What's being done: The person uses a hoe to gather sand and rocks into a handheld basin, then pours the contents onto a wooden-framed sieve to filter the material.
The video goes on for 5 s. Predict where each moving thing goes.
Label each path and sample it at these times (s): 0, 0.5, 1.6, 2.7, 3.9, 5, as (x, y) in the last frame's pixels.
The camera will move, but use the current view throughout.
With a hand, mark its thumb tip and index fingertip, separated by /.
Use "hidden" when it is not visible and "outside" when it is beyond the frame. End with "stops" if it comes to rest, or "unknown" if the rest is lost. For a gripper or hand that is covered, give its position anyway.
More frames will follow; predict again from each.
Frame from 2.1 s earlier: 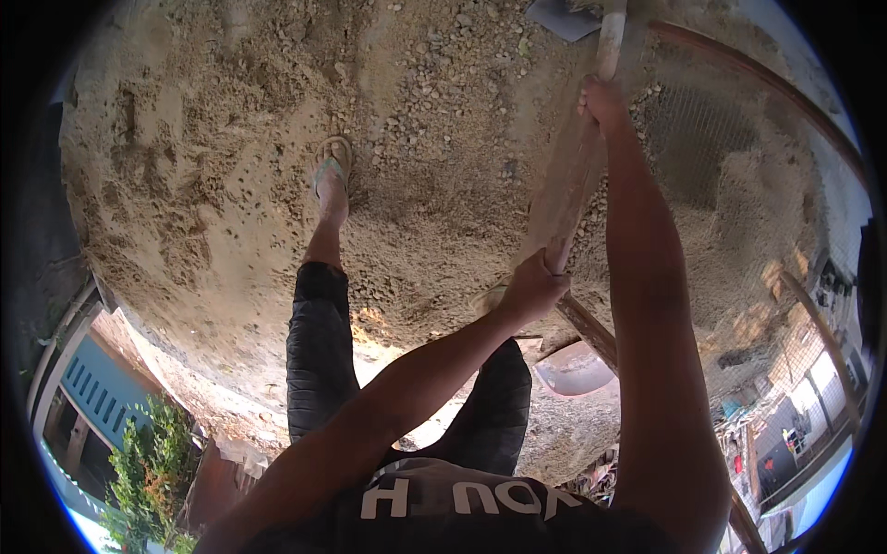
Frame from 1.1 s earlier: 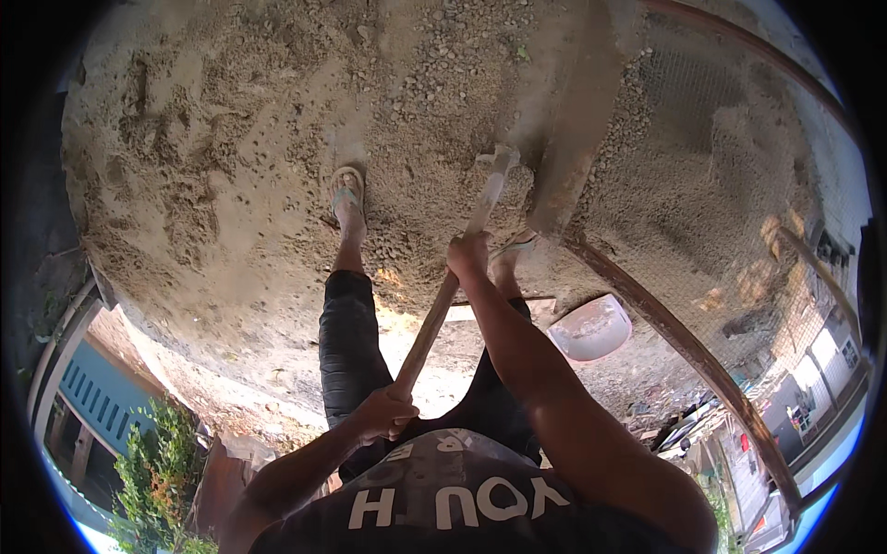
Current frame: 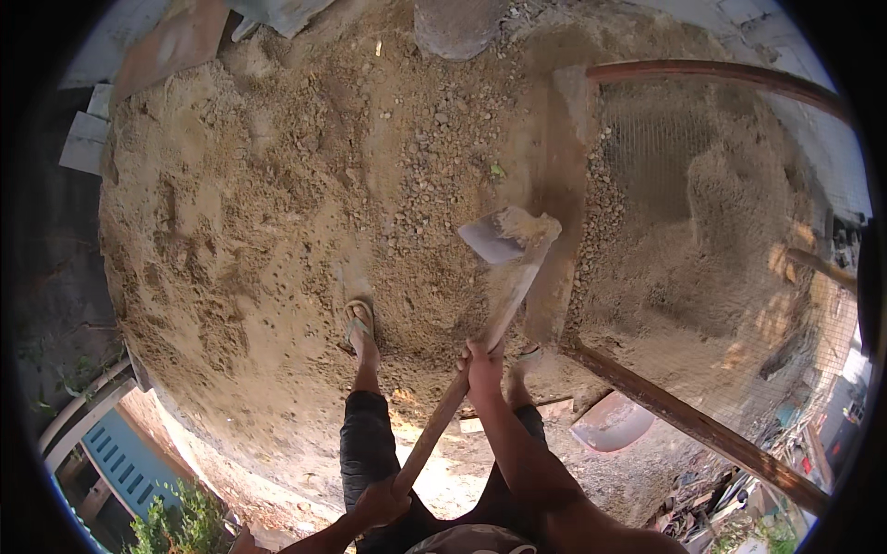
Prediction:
hoe with a long wooden handle: (506, 307) (442, 163) (460, 178) (467, 295) (461, 345) (423, 352)
left hand: (397, 490)/(393, 480) (350, 252)/(346, 242) (438, 347)/(429, 342) (391, 438)/(384, 430) (386, 441)/(384, 433) (434, 487)/(428, 479)
right hand: (471, 338)/(478, 334) (460, 146)/(455, 152) (439, 204)/(452, 207) (449, 310)/(456, 316) (457, 345)/(467, 350) (420, 385)/(437, 371)

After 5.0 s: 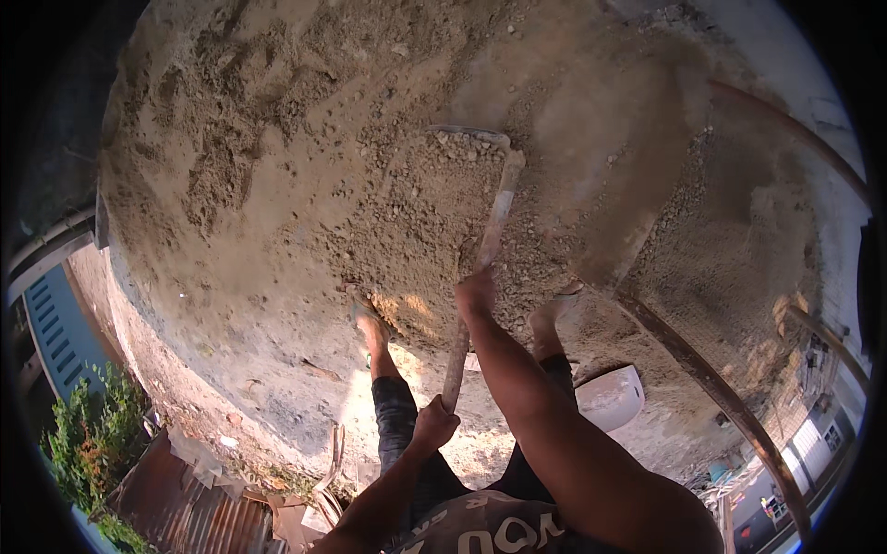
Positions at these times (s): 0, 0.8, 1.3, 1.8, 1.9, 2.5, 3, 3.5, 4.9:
hoe with a long wooden handle: (491, 242) (577, 149) (447, 369) (362, 202) (394, 241) (139, 451) (180, 395) (203, 410) (204, 422)
left hand: (454, 416)/(444, 406) (522, 270)/(513, 263) (388, 499)/(380, 497) (434, 354)/(428, 351) (446, 400)/(441, 396) (250, 470)/(249, 462) (172, 342)/(173, 346) (194, 369)/(189, 358) (400, 445)/(399, 438)
right hand: (469, 283)/(491, 273) (549, 161)/(564, 164) (422, 400)/(447, 397) (388, 224)/(406, 206) (412, 269)/(426, 257) (311, 397)/(333, 377) (462, 526)/(468, 519) (351, 527)/(350, 527) (463, 533)/(468, 524)

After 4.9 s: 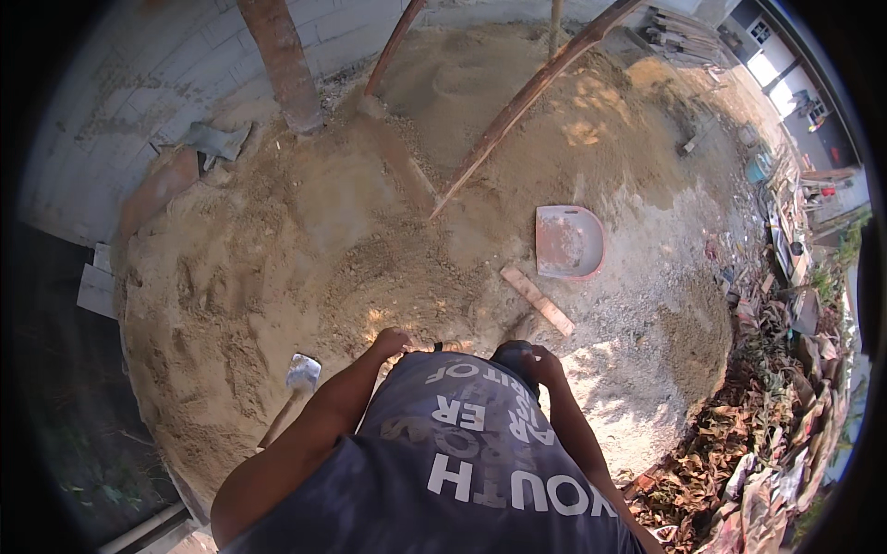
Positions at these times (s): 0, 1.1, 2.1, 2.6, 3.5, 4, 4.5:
square shovel with a D-grip handle: (587, 510) (587, 510) (587, 510) (572, 506) (572, 515) (605, 509) (591, 457)
left hand: (410, 339)/(411, 340) (584, 389)/(578, 386) (577, 369)/(571, 371) (612, 443)/(597, 431) (581, 467)/(567, 459) (648, 536)/(649, 528) outside
right hand: (527, 355)/(529, 351) (472, 500)/(467, 500) (630, 485)/(626, 489) (648, 518)/(647, 523) (654, 526)/(645, 532) (673, 514)/(662, 515) (609, 509)/(609, 494)

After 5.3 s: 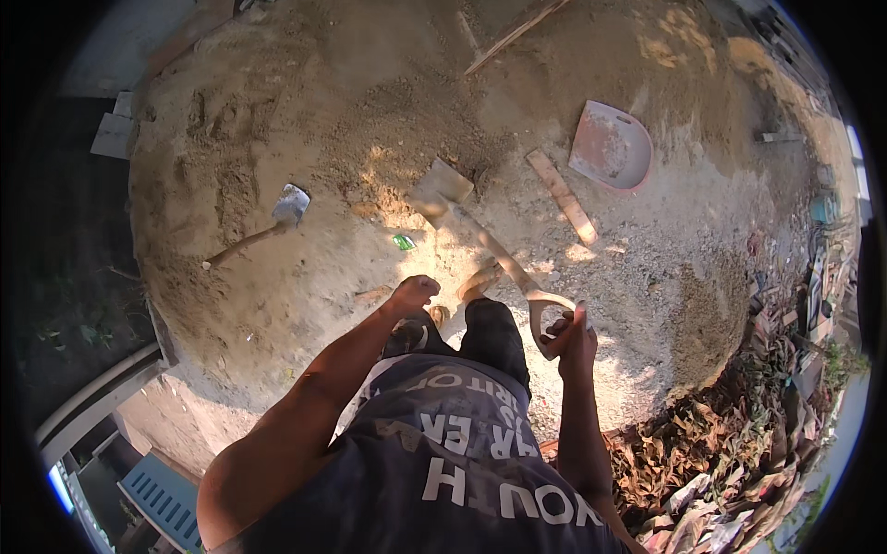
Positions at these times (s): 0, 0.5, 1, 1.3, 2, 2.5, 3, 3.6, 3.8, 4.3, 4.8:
square shovel with a D-grip handle: (488, 242) (506, 171) (520, 204) (553, 215) (527, 155) (528, 196) (489, 132) outside (472, 78) (430, 174) (495, 134)
left hand: (435, 287)/(436, 289) (475, 213)/(475, 223) (473, 201)/(481, 207) (528, 208)/(530, 214) (499, 150)/(500, 153) (480, 177)/(479, 181) (438, 78)/(436, 80) outside (392, 17)/(391, 26) (347, 157)/(351, 163) (419, 123)/(421, 127)
right hand: (581, 303)/(568, 315) (608, 238)/(607, 249) (649, 268)/(647, 284) (689, 280)/(683, 294) (652, 198)/(649, 214) (639, 254)/(633, 268) (587, 259)/(580, 265) (566, 153)/(554, 181) (605, 213)/(610, 233) (609, 202)/(627, 226) (655, 185)/(654, 199)

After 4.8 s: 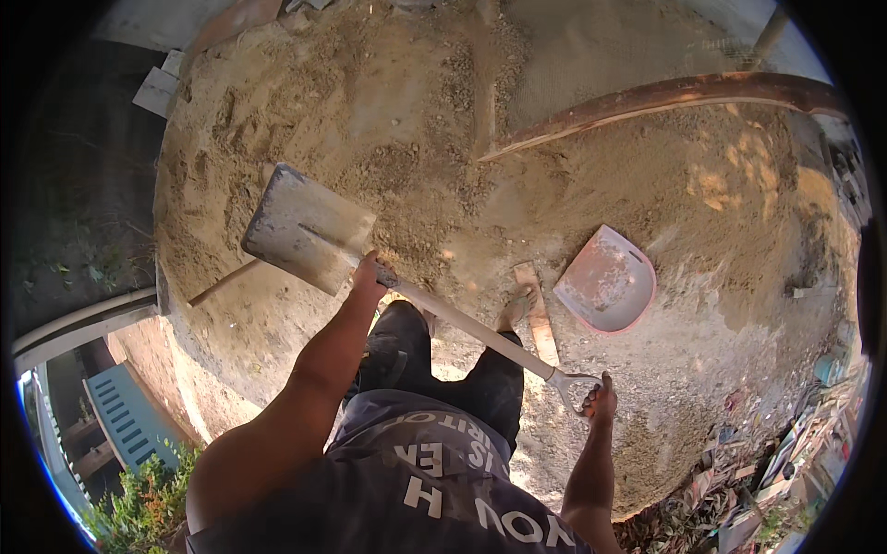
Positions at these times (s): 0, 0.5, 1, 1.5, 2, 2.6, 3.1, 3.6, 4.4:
square shovel with a D-grip handle: (430, 303) (586, 287) (533, 209) (508, 261) (478, 243) (569, 26) (391, 290) (381, 298) (565, 344)
left hand: (380, 249)/(380, 255) (562, 253)/(561, 257) (493, 191)/(493, 193) (472, 227)/(471, 230) (449, 168)/(448, 171) unknown
right hand: (607, 375)/(598, 387) (717, 366)/(707, 380) (669, 236)/(664, 250) (625, 326)/(616, 336) (591, 374)/(579, 389) (536, 289)/(512, 302) (522, 413)/(535, 430) (572, 363)/(571, 385) (690, 412)/(682, 424)

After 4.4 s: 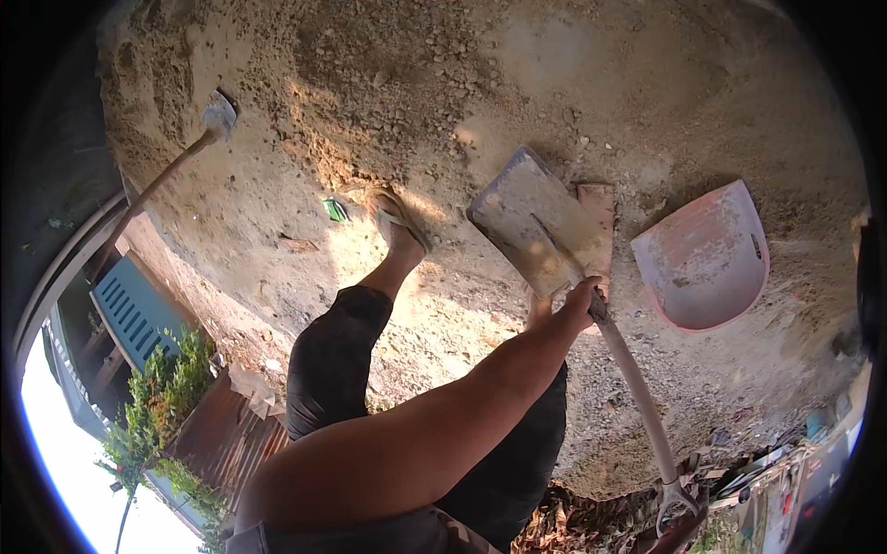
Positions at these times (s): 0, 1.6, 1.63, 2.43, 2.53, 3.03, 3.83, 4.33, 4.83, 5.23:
square shovel with a D-grip handle: (615, 342) (479, 366) (470, 362) hidden hidden (392, 278) (294, 409) (624, 235) (632, 72) (516, 27)
left hand: (597, 274)/(594, 281) (379, 140)/(370, 152) (374, 125)/(367, 136) unknown
right hand: (703, 501)/(689, 507) (643, 521)/(620, 522) (631, 518)/(607, 520) (646, 407)/(578, 356) (611, 449)/(566, 413) (670, 548)/outside (721, 539)/(689, 550) (733, 479)/(707, 496) (856, 281)/(846, 304) (782, 173)/(778, 202)

